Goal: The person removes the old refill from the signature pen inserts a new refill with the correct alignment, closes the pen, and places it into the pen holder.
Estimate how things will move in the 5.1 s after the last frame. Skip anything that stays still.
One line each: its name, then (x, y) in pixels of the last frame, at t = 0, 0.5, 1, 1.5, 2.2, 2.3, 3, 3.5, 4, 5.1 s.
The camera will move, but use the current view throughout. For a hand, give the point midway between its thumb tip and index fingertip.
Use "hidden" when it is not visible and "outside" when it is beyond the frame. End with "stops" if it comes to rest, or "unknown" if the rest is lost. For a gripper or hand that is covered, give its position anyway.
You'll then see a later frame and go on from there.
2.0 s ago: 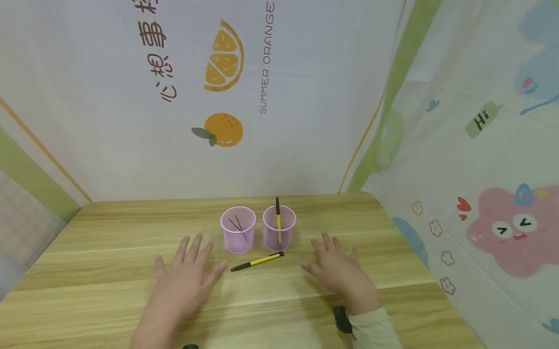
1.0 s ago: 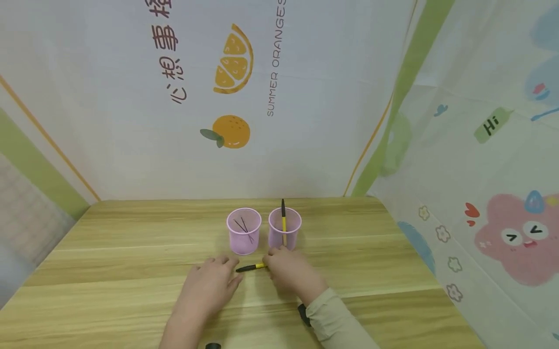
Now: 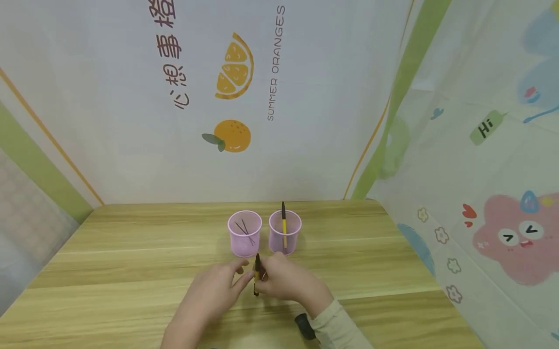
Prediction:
yellow pen barrel: (256, 279) (256, 278) (258, 278) (260, 278) (267, 282) (267, 282) (267, 283) (264, 280) (261, 267) (257, 252)
black pen grip section: (258, 262) (265, 262) (274, 274) (283, 277) (291, 285) (289, 283) (289, 281) (291, 277) (284, 267) (280, 254)
left hand: (248, 271) (260, 277) (263, 280) (249, 282) (254, 285) (254, 286) (252, 291) (249, 288) (245, 275) (244, 253)
right hand: (254, 284) (251, 288) (277, 281) (285, 282) (293, 292) (294, 290) (292, 288) (289, 286) (286, 271) (282, 259)

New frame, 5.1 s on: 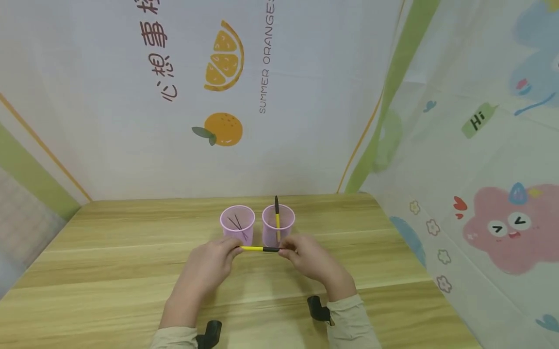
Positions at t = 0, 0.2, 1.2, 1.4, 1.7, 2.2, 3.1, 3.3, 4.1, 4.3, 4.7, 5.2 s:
yellow pen barrel: (250, 248) (250, 250) (253, 251) (253, 252) (253, 252) (254, 253) (255, 253) (256, 255) (262, 259) (262, 258) (262, 257) (254, 258)
left hand: (237, 250) (237, 249) (239, 253) (239, 255) (240, 254) (241, 255) (241, 255) (244, 255) (257, 261) stops

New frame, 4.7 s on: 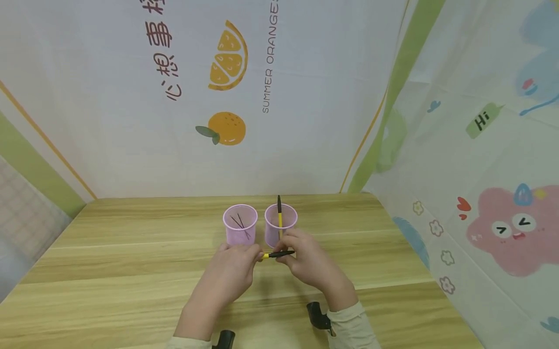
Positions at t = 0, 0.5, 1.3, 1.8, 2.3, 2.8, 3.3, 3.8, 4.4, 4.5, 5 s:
yellow pen barrel: (265, 256) (256, 256) (241, 250) (228, 267) (225, 275) (227, 273) (204, 273) stops
black pen grip section: (281, 253) (284, 251) (294, 249) (296, 250) (294, 251) (294, 254) (290, 258) (286, 260) (284, 261) (284, 261) (289, 256)
left hand: (255, 261) (258, 261) (240, 257) (227, 269) (223, 276) (227, 273) (260, 259) (265, 264) (263, 262) (261, 262) (254, 257)
right hand: (272, 259) (277, 256) (286, 253) (288, 255) (286, 257) (285, 258) (280, 262) (277, 263) (277, 265) (277, 265) (280, 260)

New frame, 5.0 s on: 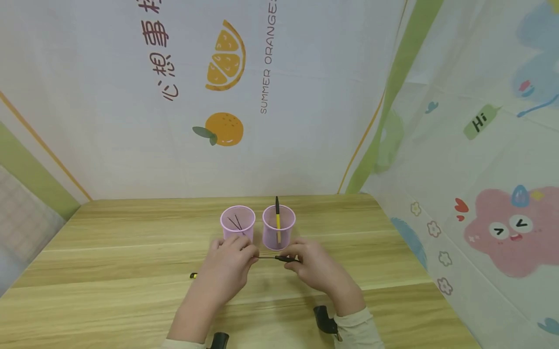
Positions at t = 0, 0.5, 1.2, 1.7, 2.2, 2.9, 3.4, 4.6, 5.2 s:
left hand: (252, 259) (245, 259) (247, 263) (250, 265) (250, 265) (261, 246) (245, 218) (235, 232) (233, 216)

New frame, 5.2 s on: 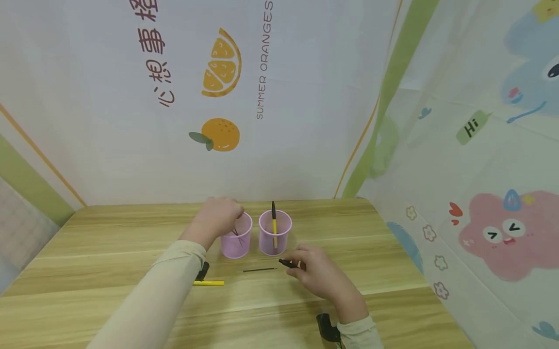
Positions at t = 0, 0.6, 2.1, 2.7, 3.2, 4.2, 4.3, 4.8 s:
thin pen refill: (236, 233) (231, 227) (246, 212) (273, 235) (268, 257) (272, 259) stops
left hand: (229, 221) (221, 221) (246, 209) (258, 240) (259, 260) (265, 265) (266, 265) (274, 269)

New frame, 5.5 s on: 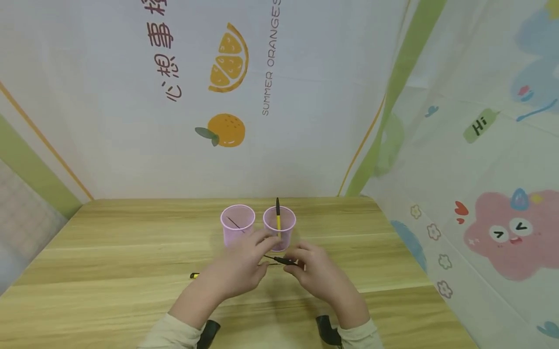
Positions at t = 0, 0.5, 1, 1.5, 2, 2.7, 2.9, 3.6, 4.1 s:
yellow pen barrel: (196, 275) (224, 276) (231, 261) (233, 256) (243, 260) (251, 264) stops
black pen grip section: (286, 261) (288, 263) (284, 264) (282, 268) (280, 266) (276, 263) stops
left hand: (267, 252) (219, 279) (230, 266) (236, 262) (246, 266) (253, 268) stops

